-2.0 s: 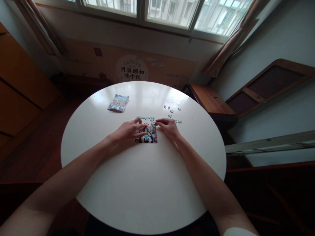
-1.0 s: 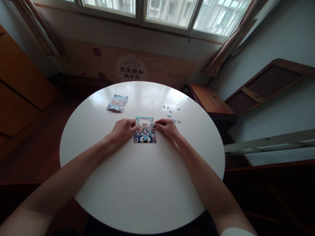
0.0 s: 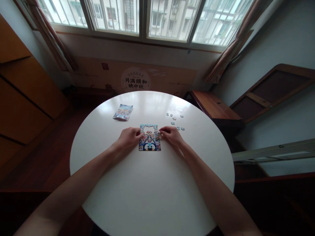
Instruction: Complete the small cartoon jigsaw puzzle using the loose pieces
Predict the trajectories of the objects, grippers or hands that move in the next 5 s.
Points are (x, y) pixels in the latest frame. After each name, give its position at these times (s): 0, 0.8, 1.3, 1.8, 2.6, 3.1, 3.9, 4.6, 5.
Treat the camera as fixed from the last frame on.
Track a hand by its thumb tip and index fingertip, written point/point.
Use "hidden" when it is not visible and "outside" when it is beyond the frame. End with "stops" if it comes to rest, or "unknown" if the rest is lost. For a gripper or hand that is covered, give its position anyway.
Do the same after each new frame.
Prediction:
small jigsaw piece: (160, 133) (162, 130) (164, 131) (163, 131) (161, 130) (152, 130) (152, 131) (154, 129) (156, 128)
left hand: (144, 133)/(138, 138) (144, 134)/(138, 138) (144, 134)/(138, 138) (144, 134)/(138, 138) (146, 135)/(147, 131) (148, 138)/(150, 133) stops
right hand: (161, 132)/(159, 132) (163, 129)/(160, 127) (164, 126)/(163, 128) (165, 128)/(162, 128) (162, 130)/(161, 128) (153, 130)/(151, 130) (153, 131)/(152, 131) (154, 128)/(155, 127) (155, 127)/(156, 126)

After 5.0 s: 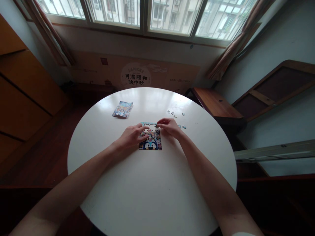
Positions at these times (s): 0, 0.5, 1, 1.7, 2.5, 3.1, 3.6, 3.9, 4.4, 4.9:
small jigsaw piece: (157, 126) (153, 129) (154, 128) (157, 126) (159, 126) (150, 129) (150, 129) (149, 129) (150, 126) (149, 130)
right hand: (156, 125)/(157, 124) (154, 129)/(153, 129) (154, 128)/(154, 128) (157, 126)/(157, 125) (158, 127)/(157, 126) (153, 130)/(150, 130) (152, 132)/(151, 131) (152, 132)/(149, 129) (150, 127)/(148, 125) (152, 130)/(149, 130)

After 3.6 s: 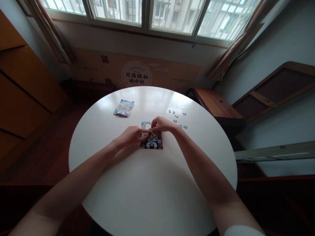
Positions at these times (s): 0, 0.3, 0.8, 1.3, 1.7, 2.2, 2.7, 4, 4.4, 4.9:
small jigsaw piece: (152, 128) (151, 128) (151, 125) (150, 129) (153, 125) (163, 129) (158, 126) (156, 128) stops
right hand: (154, 131)/(152, 130) (153, 131)/(150, 128) (151, 126)/(149, 125) (153, 129)/(150, 129) (153, 126)/(153, 125) (163, 132)/(163, 129) (158, 126)/(158, 125) (156, 128)/(155, 128) (162, 122)/(162, 123) (184, 123)/(185, 124)

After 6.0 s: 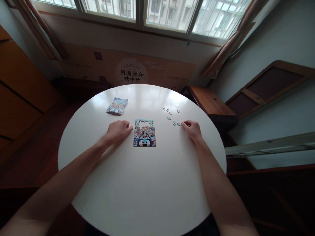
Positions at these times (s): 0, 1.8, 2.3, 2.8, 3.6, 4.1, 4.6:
small jigsaw piece: (170, 113) hidden (145, 117) (139, 126) stops
left hand: (132, 126)/(127, 131) (132, 126)/(128, 130) (133, 126)/(128, 130) (139, 129)/(130, 131) stops

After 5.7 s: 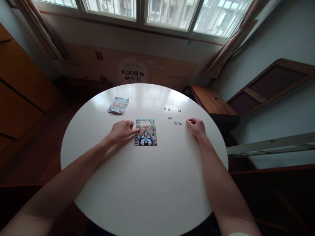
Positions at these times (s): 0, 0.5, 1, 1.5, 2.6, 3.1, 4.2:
right hand: (187, 121)/(186, 121) (187, 121)/(186, 121) (187, 121)/(186, 121) (187, 121)/(186, 121) (179, 116)/(178, 113) (186, 115)/(182, 110) (169, 112)/(169, 107)

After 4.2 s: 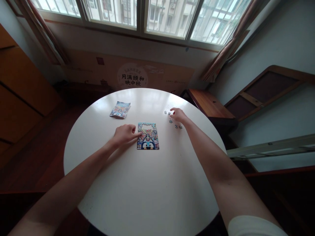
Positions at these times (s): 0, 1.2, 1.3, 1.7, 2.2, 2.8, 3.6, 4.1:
small jigsaw piece: (166, 112) (166, 112) (165, 113) (164, 114) (163, 116) (146, 123) (145, 126) (145, 127)
right hand: (170, 116)/(170, 111) (166, 113)/(166, 112) (167, 113)/(165, 112) (166, 115)/(164, 114) (164, 117)/(163, 115) (146, 124)/(146, 124) stops

